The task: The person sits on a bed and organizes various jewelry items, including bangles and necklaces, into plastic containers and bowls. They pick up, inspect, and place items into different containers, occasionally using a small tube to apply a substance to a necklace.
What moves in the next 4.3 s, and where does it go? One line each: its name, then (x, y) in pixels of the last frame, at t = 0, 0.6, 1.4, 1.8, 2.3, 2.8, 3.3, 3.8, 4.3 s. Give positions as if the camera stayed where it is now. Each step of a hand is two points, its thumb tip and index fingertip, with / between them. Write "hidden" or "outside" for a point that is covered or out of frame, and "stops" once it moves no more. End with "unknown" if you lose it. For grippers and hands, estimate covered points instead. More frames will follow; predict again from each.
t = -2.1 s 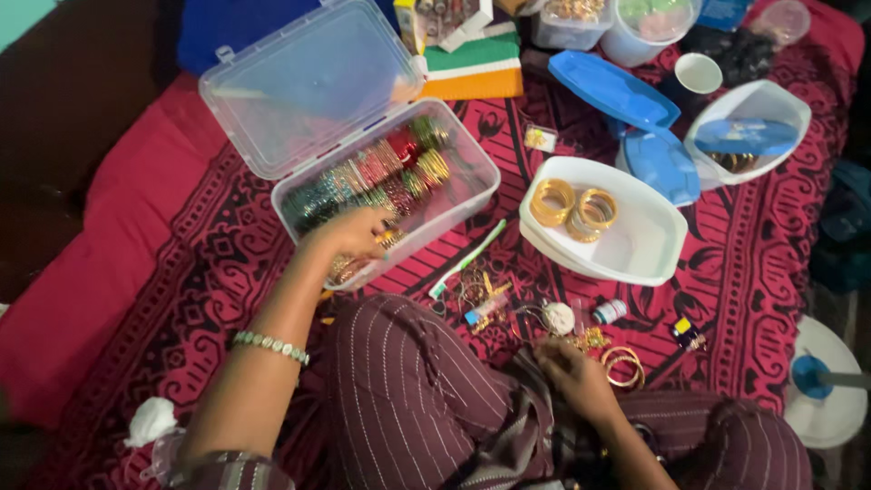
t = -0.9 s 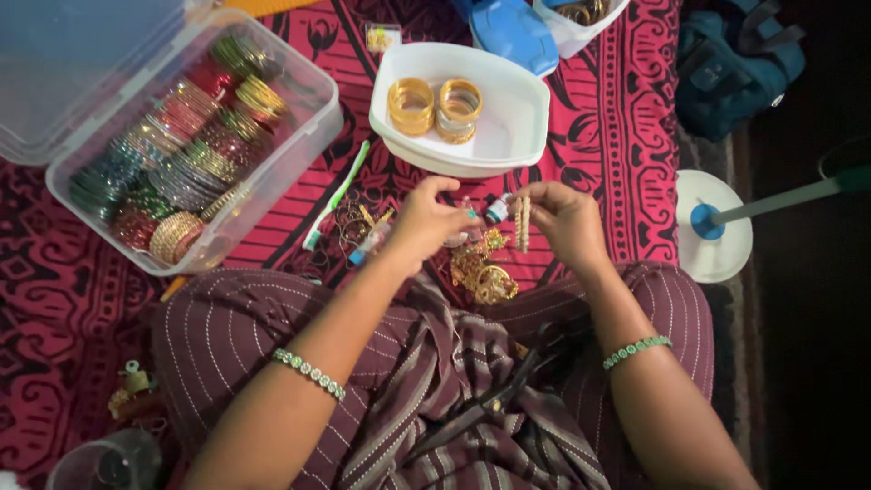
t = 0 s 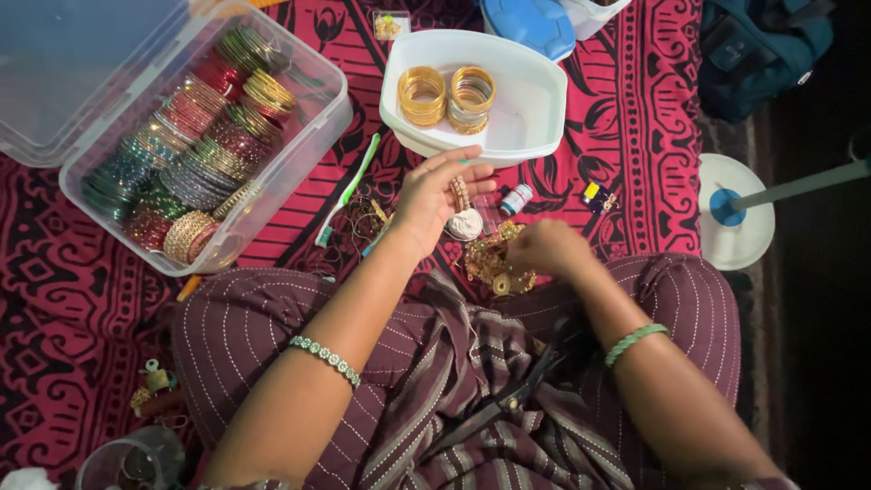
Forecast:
pair of studded gold bangles: (460, 193) (474, 189) (508, 225) (523, 222) (504, 194) (501, 194) (507, 162) (434, 66) (423, 78)
thin gold bangle: (514, 255) (500, 194) (522, 227) (528, 224) (510, 196) (511, 196) (526, 165) (456, 72) (442, 86)
left hand: (459, 163)/(476, 153) (449, 150)/(479, 138) (511, 211)/(468, 166) (531, 210)/(486, 175) (509, 188)/(500, 165) (514, 191)/(517, 170) (501, 164)/(504, 127) (384, 127)/(386, 120) (387, 134)/(387, 123)
right hand: (509, 262)/(515, 263) (511, 206)/(505, 189) (500, 256)/(506, 189) (510, 262)/(541, 157) (518, 230)/(521, 210) (514, 229)/(513, 213) (531, 204)/(527, 189) (460, 107)/(460, 94) (450, 109)/(443, 91)

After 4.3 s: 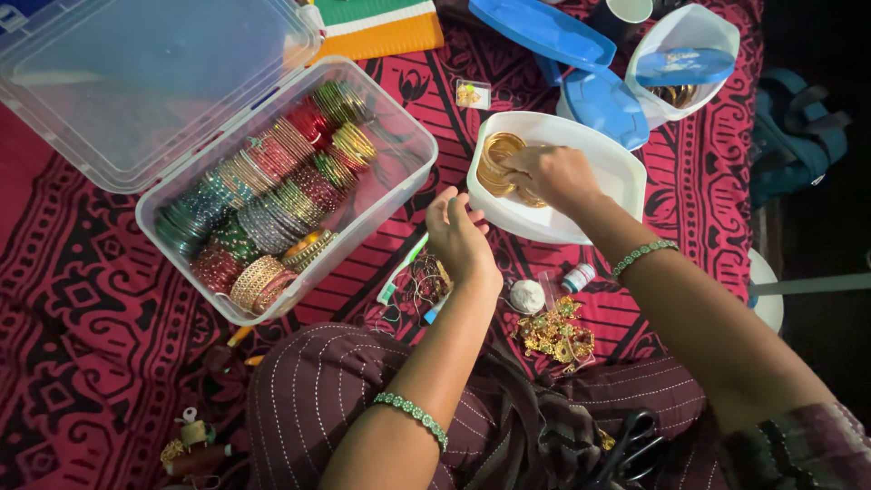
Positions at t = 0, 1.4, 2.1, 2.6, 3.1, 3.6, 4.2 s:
white plastic tub: (557, 177) (557, 177) (557, 177) (557, 179) (618, 225) stops
gold necklace with coloured stones: (555, 333) (555, 333) (555, 333) (561, 334) (572, 339) (600, 370) (684, 359)
small thread spool: (578, 278) (566, 283) (511, 369) (521, 365) stops
left hand: (457, 201)/(454, 188) (431, 202)/(433, 195) (441, 256)/(437, 246) (526, 333)/(509, 321) (548, 306)/(527, 299) (593, 274)/(589, 275) (660, 312)/(667, 302)
right hand: (511, 180)/(506, 163) (576, 286)/(556, 266) (546, 351)/(539, 325) (623, 216)/(608, 203) (676, 252)/(672, 236) (593, 342)/(571, 295) (637, 325)/(627, 325)

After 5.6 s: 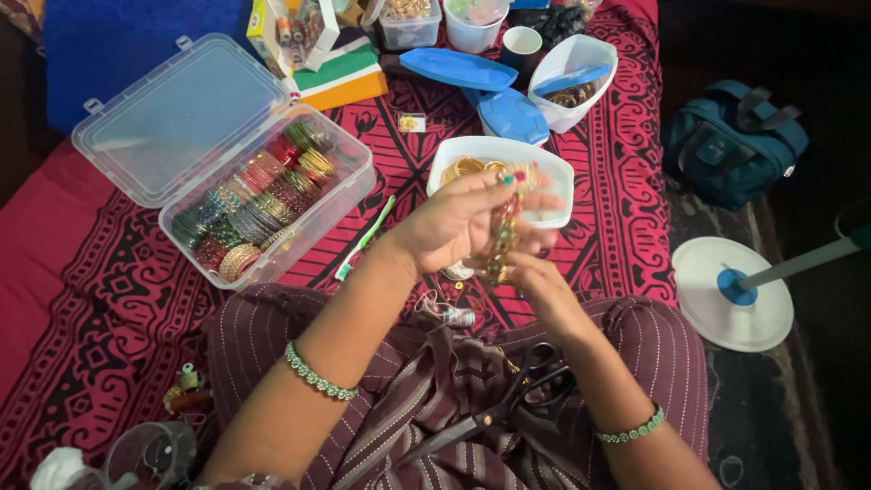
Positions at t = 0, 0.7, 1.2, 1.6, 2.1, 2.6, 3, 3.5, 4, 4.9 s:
gold necklace with coloured stones: (506, 225) (482, 219) (453, 216) (455, 222) (438, 219) (439, 222) (401, 254) (314, 382) (294, 363) (352, 362)
left hand: (505, 182)/(537, 182) (473, 212)/(469, 169) (472, 233)/(430, 179) (473, 237)/(431, 181) (444, 222)/(405, 174) (427, 210)/(426, 176) (310, 268)/(323, 287) (221, 407)/(216, 423) (203, 405)/(208, 409) (325, 374)/(320, 363)
right hand: (508, 267)/(483, 255) (520, 253)/(504, 240) (490, 256)/(493, 247) (510, 256)/(501, 259) (540, 236)/(512, 239) (529, 258)/(520, 249) (580, 239)/(576, 238) (468, 311)/(459, 285) (417, 339)/(398, 330) (389, 366)/(387, 351)

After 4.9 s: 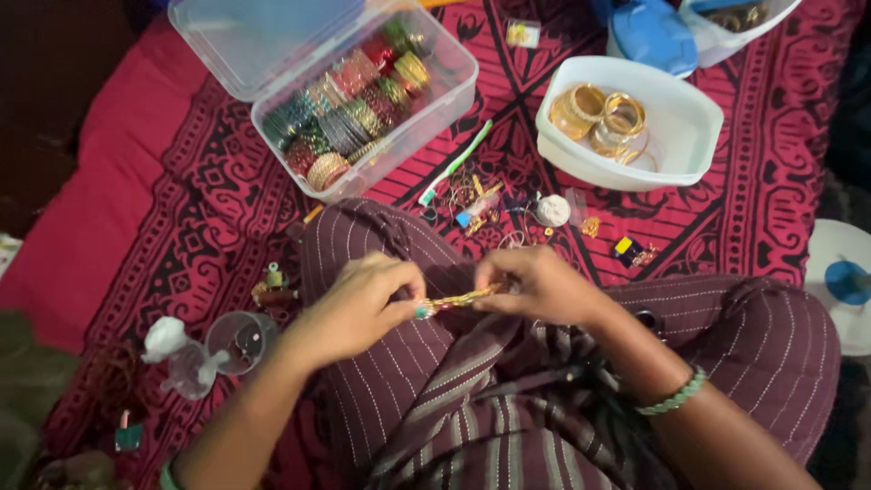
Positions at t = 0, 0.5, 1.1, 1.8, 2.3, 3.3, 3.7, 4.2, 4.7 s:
gold necklace with coloured stones: (456, 299) (643, 258) (807, 133) (738, 45) outside (619, 141) (606, 185) (602, 157) (602, 157)
small thread spool: (552, 269) (552, 269) (552, 269) (552, 269) (552, 269) (552, 269) (552, 269) (552, 269) (611, 274)
left hand: (421, 306)/(417, 294) (678, 242)/(632, 276) outside/(870, 88) (637, 57)/(657, 18) (724, 88)/(723, 21) (582, 141)/(614, 124) (584, 152)/(584, 154) (532, 220)/(544, 227) (455, 230)/(452, 228)
right hand: (482, 309)/(482, 292) (727, 233)/(708, 216) (819, 142)/(680, 139) outside outside (640, 140)/(632, 133) (629, 202)/(634, 205) (631, 258)/(618, 250) (607, 284)/(613, 268)

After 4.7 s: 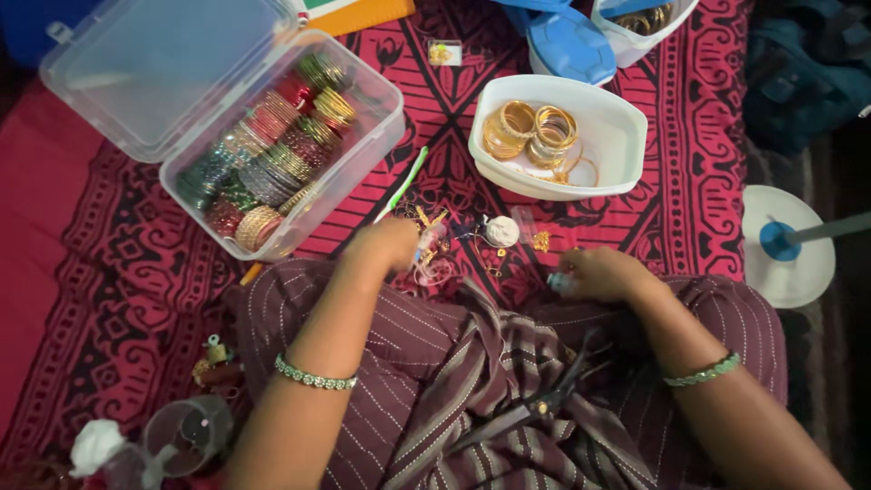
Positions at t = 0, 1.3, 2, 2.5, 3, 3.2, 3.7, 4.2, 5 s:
black-bead and gold chain necklace: (429, 238) (497, 216) (491, 227) (464, 201) (572, 244) (555, 238) (625, 246) (628, 254) (552, 241)
small thread spool: (559, 282) (499, 284) stops
left hand: (404, 255)/(401, 252) (485, 196)/(487, 186) (503, 170)/(496, 157) (382, 149)/(379, 150) (541, 255)/(569, 248) (563, 254)/(555, 216) (611, 241)/(615, 233) (638, 212)/(640, 195) (515, 176)/(524, 158)
right hand: (557, 291)/(561, 273) (530, 228)/(521, 222) (516, 310)/(490, 296) (609, 243)/(544, 220) (571, 268)/(589, 197) (569, 269)/(609, 184) (635, 265)/(654, 211) (735, 229)/(603, 237) (599, 254)/(546, 259)

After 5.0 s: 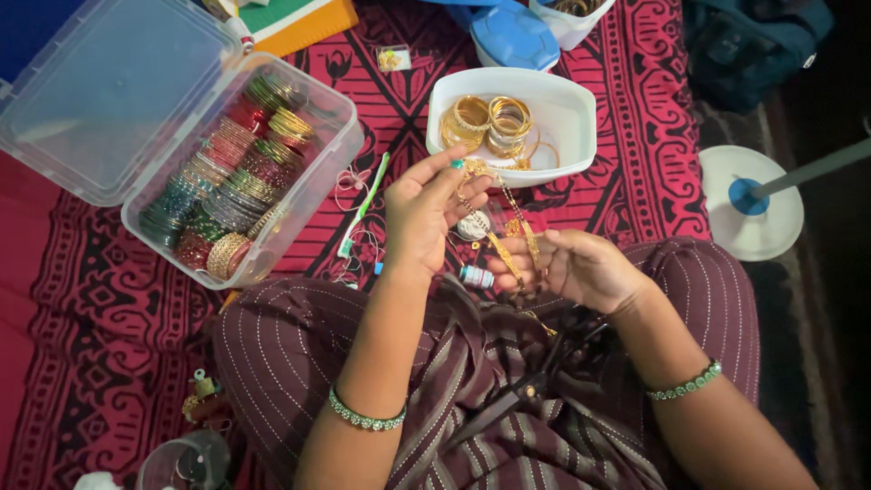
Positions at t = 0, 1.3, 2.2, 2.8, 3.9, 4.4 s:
black-bead and gold chain necklace: (506, 225) (459, 223) (640, 279) (649, 298) (641, 291) (653, 283)
left hand: (456, 168)/(464, 149) (367, 150)/(366, 139) (554, 252)/(548, 236) (560, 262)/(559, 243) (561, 264)/(564, 250) (580, 262)/(586, 246)
right hand: (548, 229)/(502, 243) (542, 298)/(519, 295) (778, 310)/(756, 316) (769, 323)/(767, 333) (736, 290)/(739, 280) (718, 334)/(721, 306)

